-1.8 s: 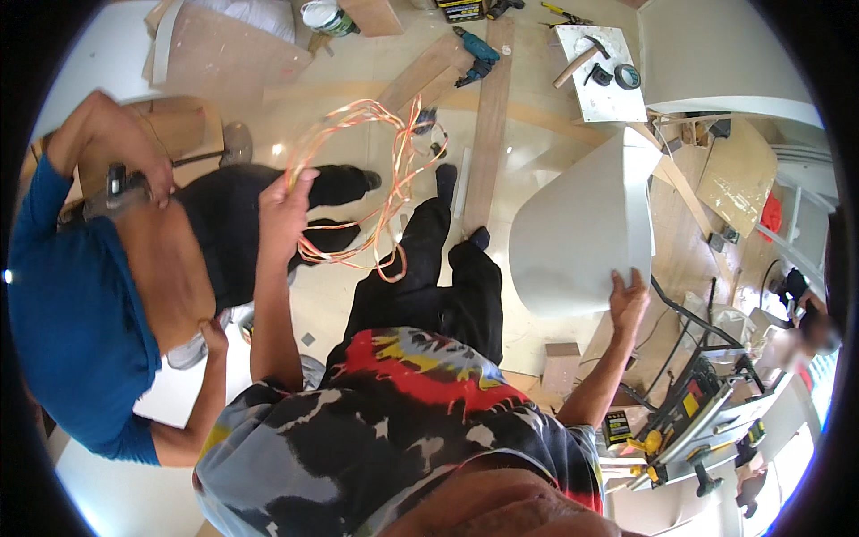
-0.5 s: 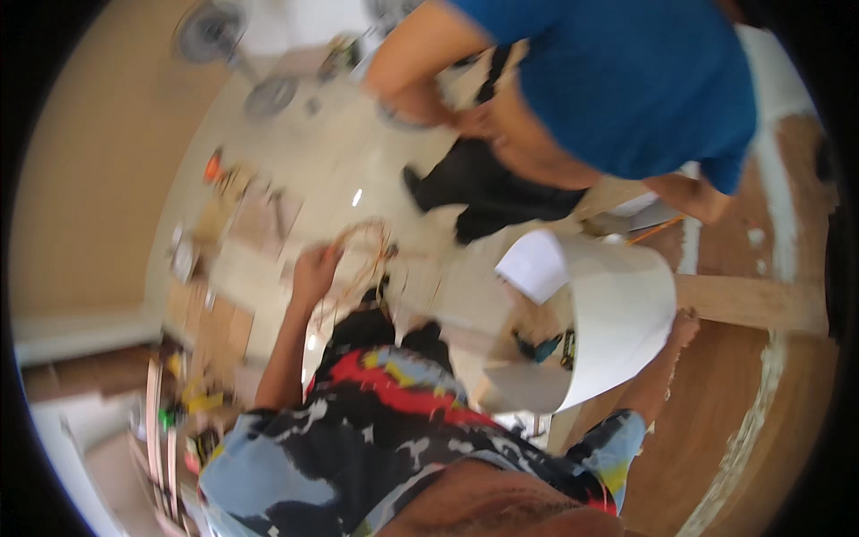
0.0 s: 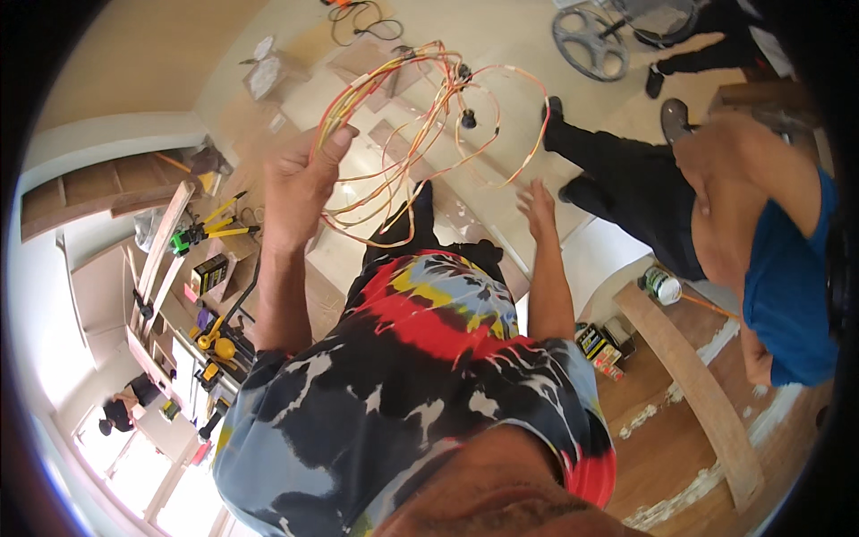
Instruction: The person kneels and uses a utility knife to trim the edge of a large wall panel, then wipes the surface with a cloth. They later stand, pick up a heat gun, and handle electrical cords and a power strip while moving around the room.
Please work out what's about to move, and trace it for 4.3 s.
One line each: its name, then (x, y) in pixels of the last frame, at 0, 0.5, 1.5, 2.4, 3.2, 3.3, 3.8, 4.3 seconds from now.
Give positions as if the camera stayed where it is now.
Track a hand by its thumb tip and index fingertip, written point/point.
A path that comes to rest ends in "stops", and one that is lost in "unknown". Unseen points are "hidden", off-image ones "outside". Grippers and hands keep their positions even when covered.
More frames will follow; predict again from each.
orange extension cord: (396, 134) (358, 86) (279, 153) (342, 139) (332, 125) (325, 137) (377, 104) (428, 52)
left hand: (346, 134)/(355, 141) (320, 100)/(339, 113) (229, 235)/(257, 226) (325, 150)/(354, 149) (282, 87)/(283, 94) (279, 95)/(277, 106) (343, 107)/(345, 118) (383, 62)/(390, 67)
right hand: (542, 182)/(535, 181) (419, 95)/(429, 73) (408, 111)/(402, 118) (314, 140)/(316, 137) (364, 216)/(341, 187) (372, 205)/(351, 183) (383, 31)/(388, 35) (431, 78)/(464, 37)

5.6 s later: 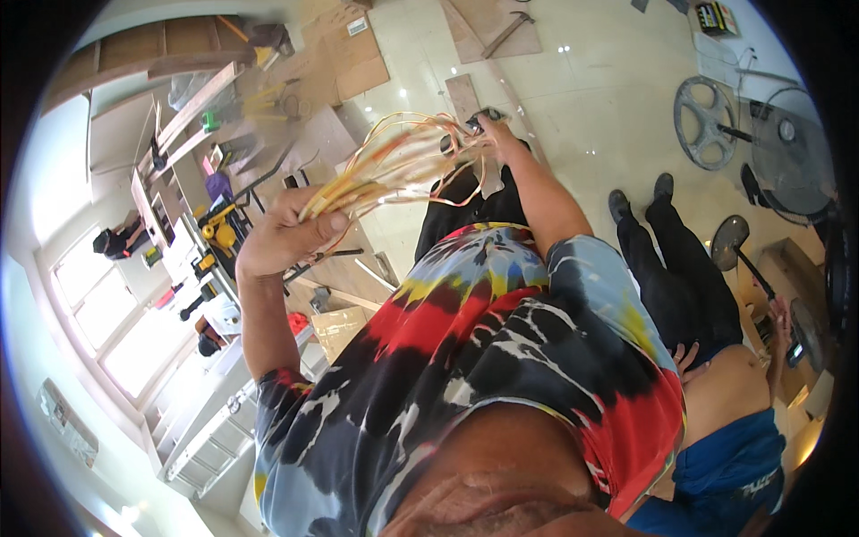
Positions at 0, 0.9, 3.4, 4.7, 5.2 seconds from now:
orange extension cord: (400, 161) (337, 178) (236, 126) outside hidden
left hand: (342, 217)/(354, 200) (273, 249)/(283, 254) (231, 98)/(238, 99) outside (685, 19)/(683, 1)
right hand: (478, 114)/(478, 123) (523, 109)/(513, 104) unknown

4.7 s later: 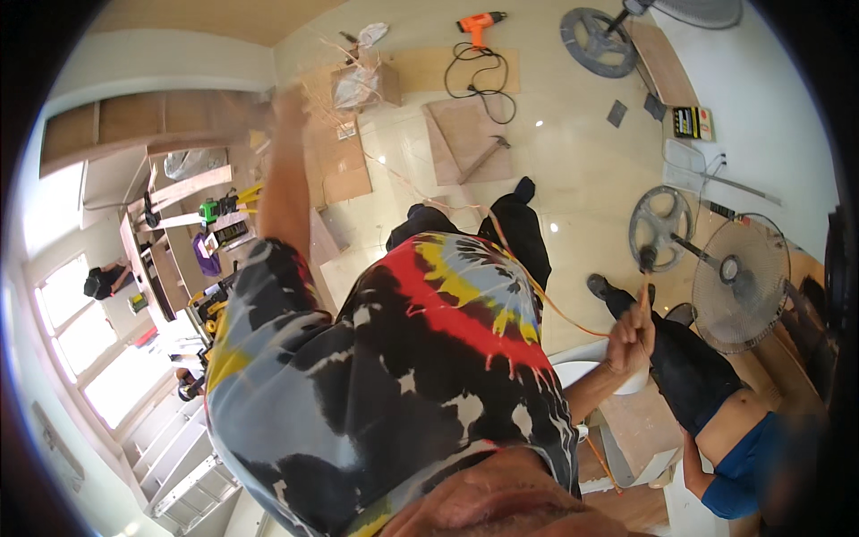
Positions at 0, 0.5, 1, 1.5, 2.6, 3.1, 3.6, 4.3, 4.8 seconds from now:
orange extension cord: (429, 201) (757, 235) hidden (812, 191) (664, 93) (651, 89) (660, 87) (704, 119) (705, 119)
black fan power cord with plug: hidden hidden (691, 164) (691, 164) (691, 164) (683, 173) (694, 129) stops
left hand: (294, 91)/(296, 88) (644, 229)/(654, 198) (673, 113)/(641, 90) (744, 203)/(735, 205) (648, 123)/(641, 126) (638, 125)/(633, 127) (653, 113)/(646, 112) (622, 157)/(615, 145) (621, 155)/(612, 141)
right hand: (649, 315)/(641, 289) (787, 268)/(786, 241) (806, 252)/(794, 243) (796, 201)/(786, 192) (708, 168)/(705, 174) (715, 168)/(710, 175) (628, 139)/(624, 148) (709, 160)/(707, 160) (714, 163)/(712, 163)

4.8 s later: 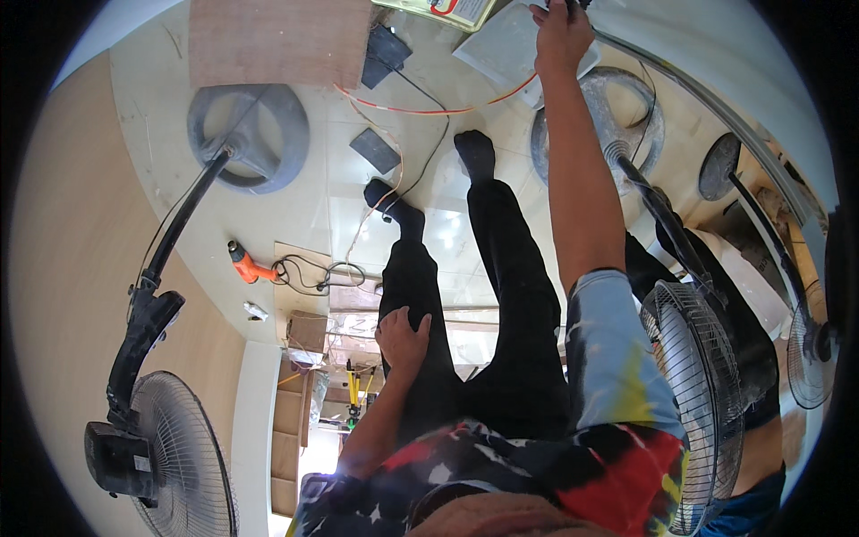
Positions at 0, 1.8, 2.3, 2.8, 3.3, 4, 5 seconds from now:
orange extension cord: (396, 113) (391, 99) (391, 108) (398, 100) (353, 325) stops
black fan power cord with plug: (432, 148) (432, 148) (432, 148) (432, 148) (432, 148) (396, 168) (413, 305)
left hand: (426, 319)/(405, 309) (374, 256)/(360, 255) (372, 240)/(358, 238) (374, 232)/(359, 230) (421, 306)/(405, 297) (427, 327)/(413, 319) (409, 331)/(404, 325)
right hand: outside outside outside outside (483, 122)/(486, 120) (430, 117)/(437, 107) (444, 331)/(454, 330)

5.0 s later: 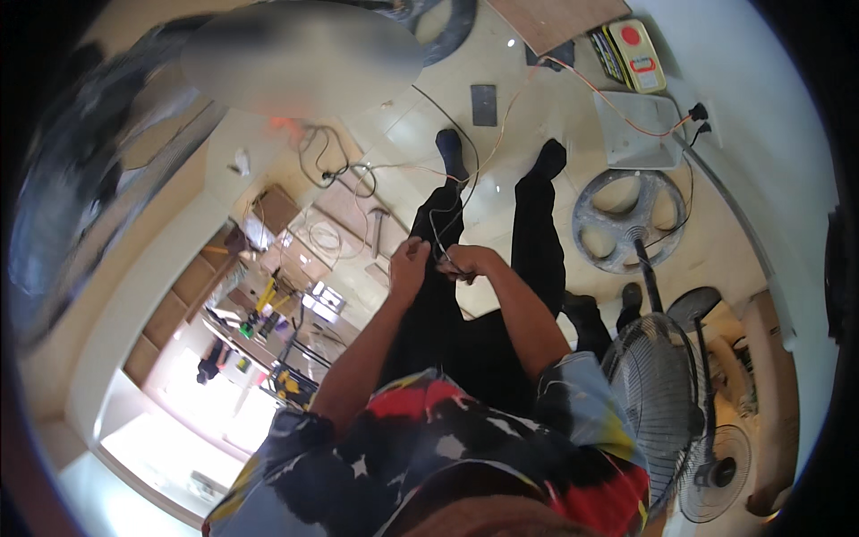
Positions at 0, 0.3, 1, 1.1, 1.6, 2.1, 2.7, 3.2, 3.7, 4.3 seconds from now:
black pedestal fan with gray base: (114, 154) (114, 154) (114, 154) (114, 154) (114, 154) (145, 121) (201, 69) (42, 230) (119, 392) (205, 430)
black fan power cord with plug: (454, 222) (434, 250) (442, 220) (448, 203) (393, 158) stops
left hand: (428, 244)/(419, 240) (409, 260)/(411, 269) (390, 289)/(400, 284) (389, 279)/(396, 269) (335, 261)/(342, 246) (352, 309)/(360, 299) (419, 308)/(426, 300) (444, 330)/(452, 320) (449, 356)/(454, 346) (495, 359)/(498, 350)
right hand: (442, 271)/(449, 275) (417, 326)/(421, 327) (366, 261)/(377, 243) (264, 266)/(277, 234) unknown

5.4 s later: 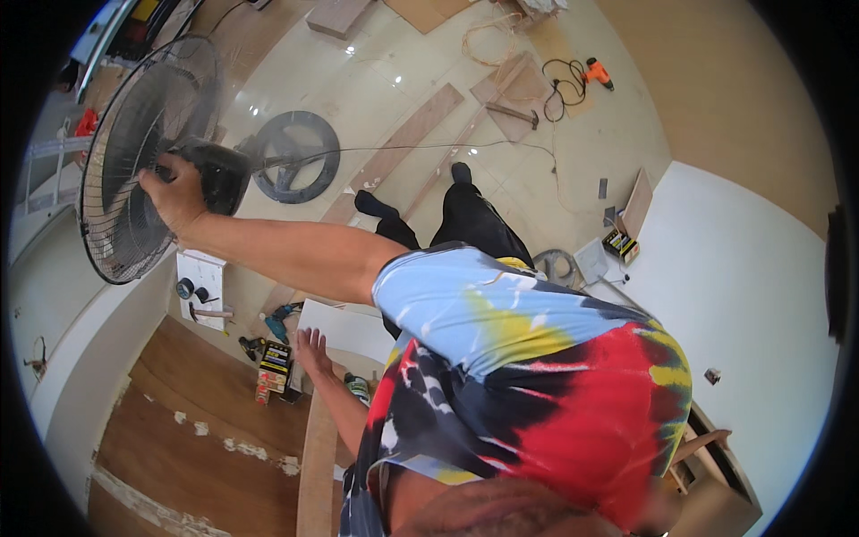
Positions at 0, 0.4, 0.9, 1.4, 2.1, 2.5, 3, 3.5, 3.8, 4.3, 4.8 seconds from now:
black pedestal fan with gray base: (201, 164) (215, 190) (221, 198) stops
black fan power cord with plug: (490, 144) (490, 144) (490, 144) (490, 144) (518, 172) (532, 135) (453, 68) (415, 54) (415, 48) (396, 46) (402, 43)
small wooden stool with white-covered top: (537, 8) (537, 8) (537, 8) (537, 8) (537, 8) (537, 8) (537, 8) (537, 8) (537, 8) outside (555, 28)
left hand: (301, 336)/(301, 333) (336, 269)/(331, 266) (456, 237)/(446, 230) (500, 203)/(492, 190) (505, 215)/(492, 200) (572, 129)/(554, 126) (491, 39)/(487, 45) (443, 35)/(433, 42) (435, 35)/(427, 37) (425, 30)/(418, 31) (438, 27)/(429, 25)
right hand: (146, 183)/(160, 171) (242, 237)/(234, 220) (525, 200)/(523, 202) (553, 191)/(547, 194) (526, 163)/(523, 165) (559, 151)/(551, 154) (538, 99)/(532, 89) (534, 72)/(533, 78) (533, 40)/(527, 42) (531, 25)/(525, 30) (545, 53)/(543, 64)

